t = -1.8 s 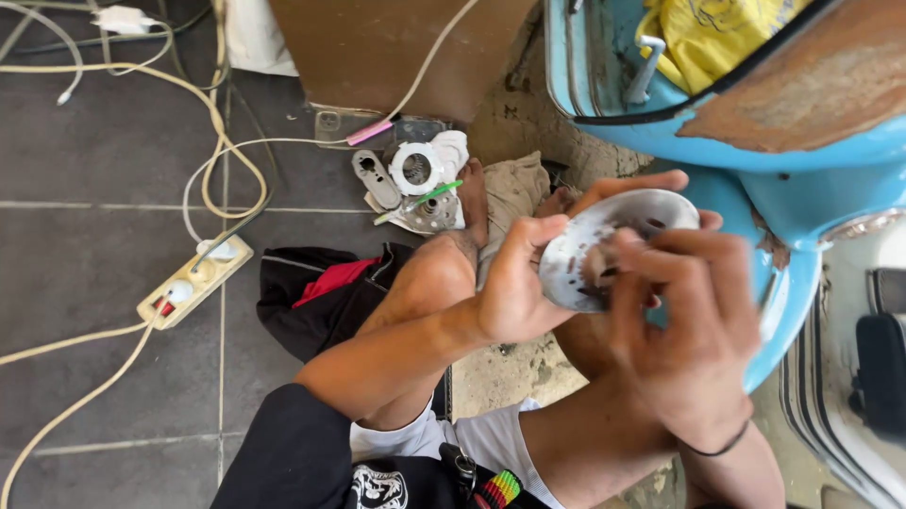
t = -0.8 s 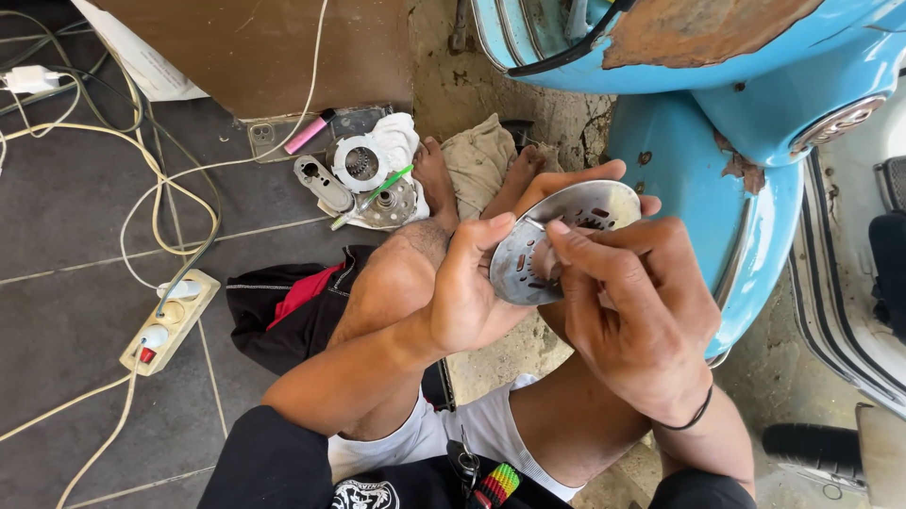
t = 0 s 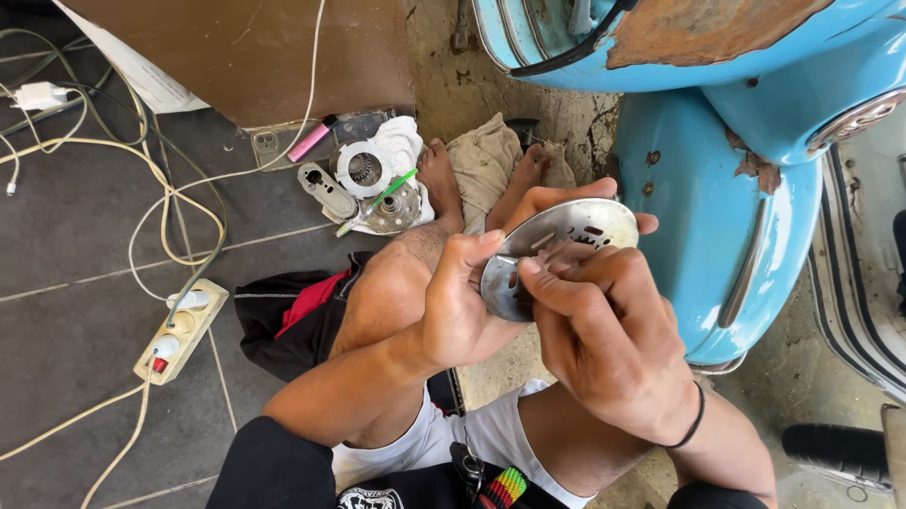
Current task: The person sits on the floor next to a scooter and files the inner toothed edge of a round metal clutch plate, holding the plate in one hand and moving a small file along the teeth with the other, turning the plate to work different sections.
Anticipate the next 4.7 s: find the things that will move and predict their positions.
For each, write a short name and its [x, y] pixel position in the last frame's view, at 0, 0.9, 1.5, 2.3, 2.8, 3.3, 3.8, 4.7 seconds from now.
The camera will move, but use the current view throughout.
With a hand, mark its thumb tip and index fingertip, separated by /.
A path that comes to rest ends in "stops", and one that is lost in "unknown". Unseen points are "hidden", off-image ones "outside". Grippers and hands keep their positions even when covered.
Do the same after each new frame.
round metal clutch plate: [559, 259] [553, 249] [560, 252] [561, 256] [565, 258] [568, 262] [559, 259] [467, 363]
small thin metal file: [521, 262] [547, 247] [548, 241] [529, 259] [535, 256] [549, 254] [544, 252] [482, 364]
left hand: [501, 239]/[610, 190] [491, 244]/[585, 178] [494, 243]/[588, 177] [499, 247]/[592, 187] [501, 254]/[603, 194] [504, 258]/[607, 198] [496, 248]/[594, 197] [389, 330]/[495, 269]
right hand: [539, 278]/[533, 268] [564, 250]/[564, 261] [552, 252]/[560, 251] [549, 266]/[547, 262] [553, 260]/[555, 263] [565, 257]/[566, 263] [559, 249]/[565, 271] [499, 368]/[491, 370]

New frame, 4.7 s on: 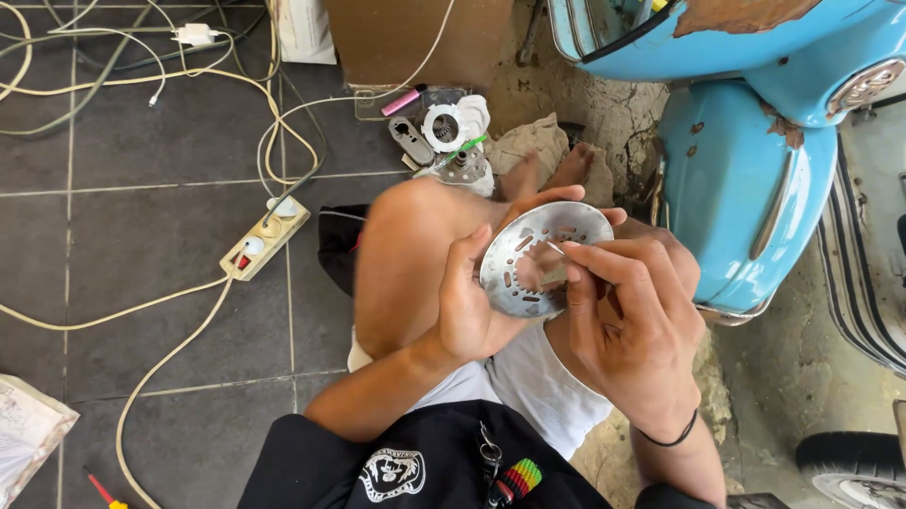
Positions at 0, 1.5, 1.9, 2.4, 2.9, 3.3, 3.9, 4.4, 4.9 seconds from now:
round metal clutch plate: [546, 260] [391, 177] [407, 152] [439, 144] [457, 159] [481, 168] [483, 171] [483, 176] [484, 178]
small thin metal file: [563, 253] [439, 139] [398, 127] [446, 95] [487, 98] [522, 100] [524, 102] [532, 107] [535, 131]
left hand: [491, 226]/[575, 190] [310, 165]/[387, 98] [347, 144]/[412, 81] [373, 146]/[445, 71] [389, 160]/[455, 90] [422, 167]/[487, 101] [430, 173]/[492, 107] [433, 178]/[491, 115] [431, 183]/[489, 124]
right hand: [573, 262]/[574, 251] [446, 144]/[439, 124] [403, 138]/[394, 111] [459, 107]/[442, 85] [540, 58]/[549, 57] [487, 112]/[546, 77] [482, 99]/[551, 78] [500, 90]/[553, 84] [490, 124]/[551, 110]

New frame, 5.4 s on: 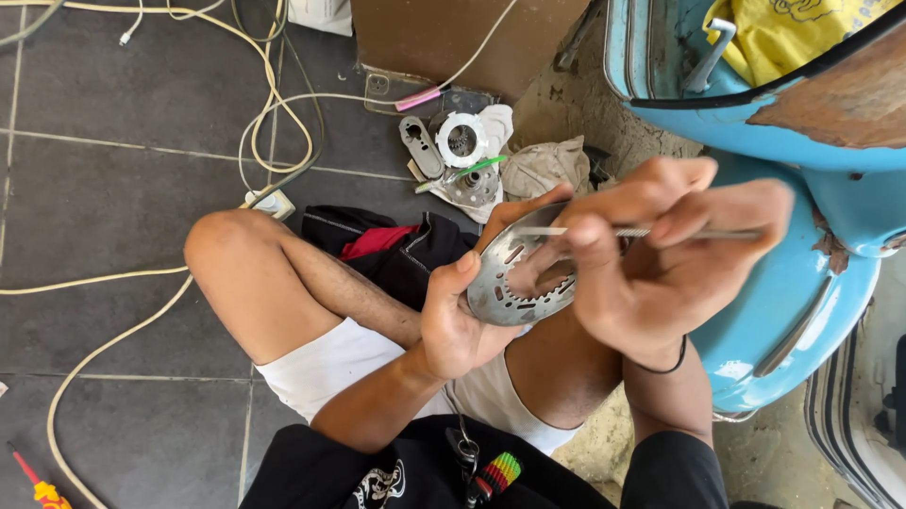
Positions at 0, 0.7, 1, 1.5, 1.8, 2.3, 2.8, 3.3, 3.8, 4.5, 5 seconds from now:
round metal clutch plate: [531, 263] [525, 263] [526, 262] [524, 266] [522, 268] [523, 270] [520, 267] [516, 260] [514, 230] stops
small thin metal file: [637, 232] [622, 234] [607, 253] [595, 256] [616, 244] [602, 263] [573, 271] [593, 249] [668, 220] [560, 240] [515, 225]
left hand: [473, 254]/[549, 197] [472, 247]/[559, 186] [427, 230]/[556, 194] [426, 233]/[567, 198] [416, 231]/[572, 197] [417, 237]/[570, 203] [411, 233]/[572, 202] [409, 221]/[563, 190] [438, 218]/[529, 180] [444, 215]/[527, 165] [451, 222]/[522, 185]
right hand: [598, 189]/[684, 228] [575, 194]/[665, 228] [566, 216]/[643, 236] [546, 224]/[605, 247] [564, 210]/[620, 238] [545, 220]/[626, 252] [500, 252]/[541, 287] [520, 227]/[609, 221] [660, 212]/[711, 195] [550, 246]/[596, 271] [539, 266]/[526, 222]

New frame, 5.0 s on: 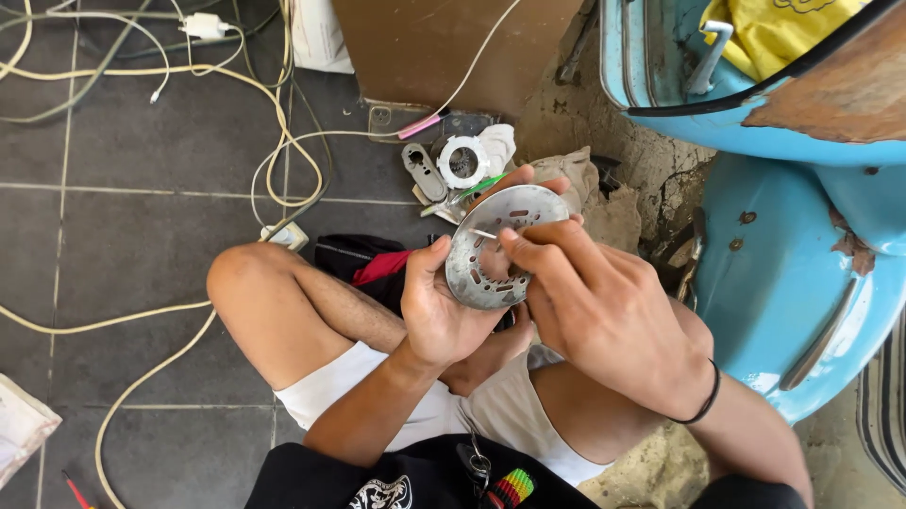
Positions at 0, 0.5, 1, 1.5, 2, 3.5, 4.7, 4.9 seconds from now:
round metal clutch plate: [511, 246] [540, 251] [546, 253] [536, 248] [575, 252] stops
small thin metal file: [503, 239] [532, 241] [533, 253] [524, 249] [569, 240] [551, 243] stops
left hand: [444, 239]/[512, 199] [487, 236]/[563, 186] [492, 239]/[569, 182] [479, 235]/[553, 171] [515, 233]/[598, 181] [509, 234]/[590, 185] [517, 225]/[590, 186] [521, 226]/[594, 186]
right hand: [531, 277]/[511, 235] [537, 262]/[543, 241] [547, 279]/[536, 252] [545, 277]/[529, 250] [587, 269]/[583, 238] [565, 274]/[563, 263] [568, 279]/[562, 249] [570, 277]/[568, 246]

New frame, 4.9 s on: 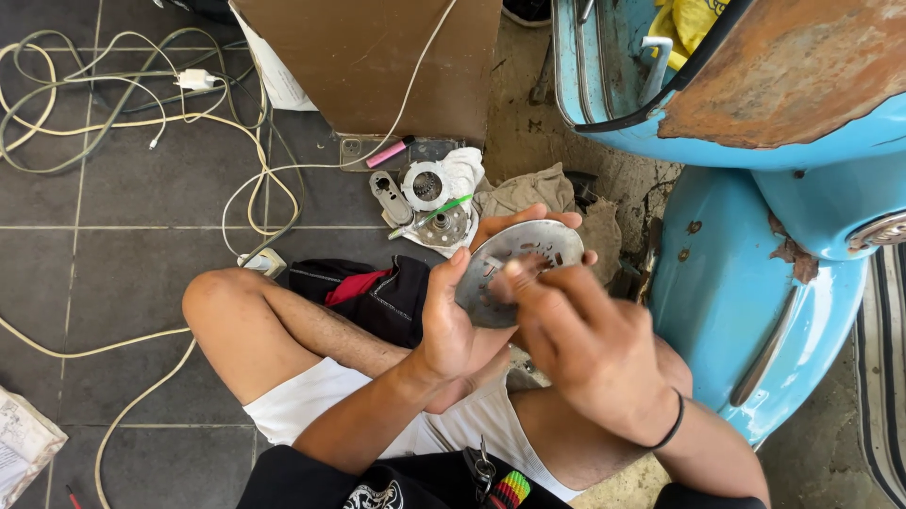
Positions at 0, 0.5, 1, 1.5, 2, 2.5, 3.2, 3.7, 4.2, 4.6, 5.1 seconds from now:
round metal clutch plate: [520, 273] [520, 274] [518, 276] [517, 279] [506, 281] [512, 289] [507, 289] [486, 287] [350, 313] outside outside
small thin metal file: [507, 269] [493, 274] [505, 268] [513, 268] [493, 290] [493, 291] [504, 285] [486, 284] [365, 322] outside outside
left hand: [469, 251]/[541, 209] [469, 253]/[538, 210] [467, 254]/[540, 212] [470, 259]/[540, 221] [461, 269]/[532, 225] [468, 274]/[538, 235] [462, 271]/[531, 234] [437, 272]/[505, 230] [296, 328]/[344, 256] outside/[122, 471] outside
right hand: [529, 297]/[518, 268] [517, 306]/[504, 275] [527, 294]/[518, 269] [533, 294]/[524, 271] [520, 319]/[503, 294] [521, 310]/[506, 290] [529, 308]/[509, 289] [516, 305]/[500, 288] [409, 331]/[365, 317] [232, 502]/outside outside

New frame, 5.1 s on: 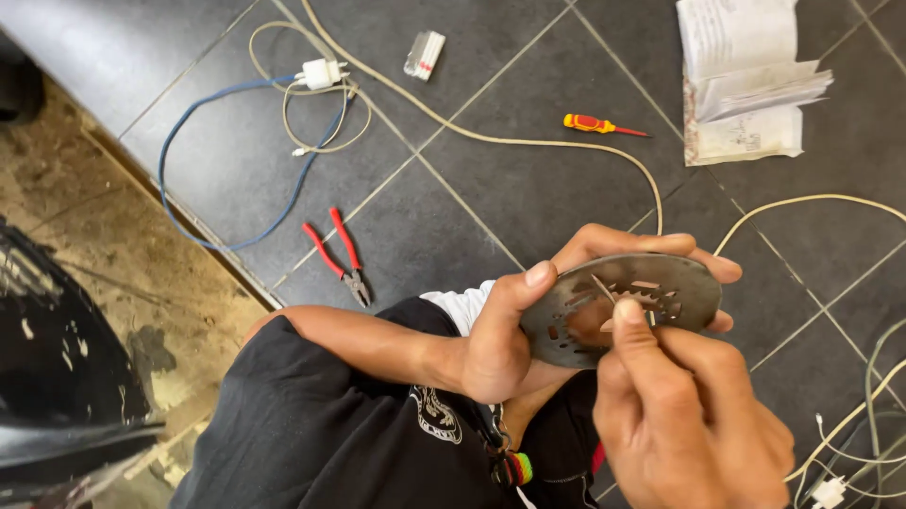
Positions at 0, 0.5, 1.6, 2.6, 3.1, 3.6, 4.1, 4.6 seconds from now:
round metal clutch plate: [619, 308] [834, 384] outside outside outside outside outside outside
small thin metal file: [614, 301] [751, 376] outside outside outside outside outside outside
left hand: [557, 268]/[673, 248] [767, 308]/outside outside outside outside outside outside outside
right hand: [646, 322]/[629, 314] [745, 429]/[772, 390] outside outside outside outside outside outside

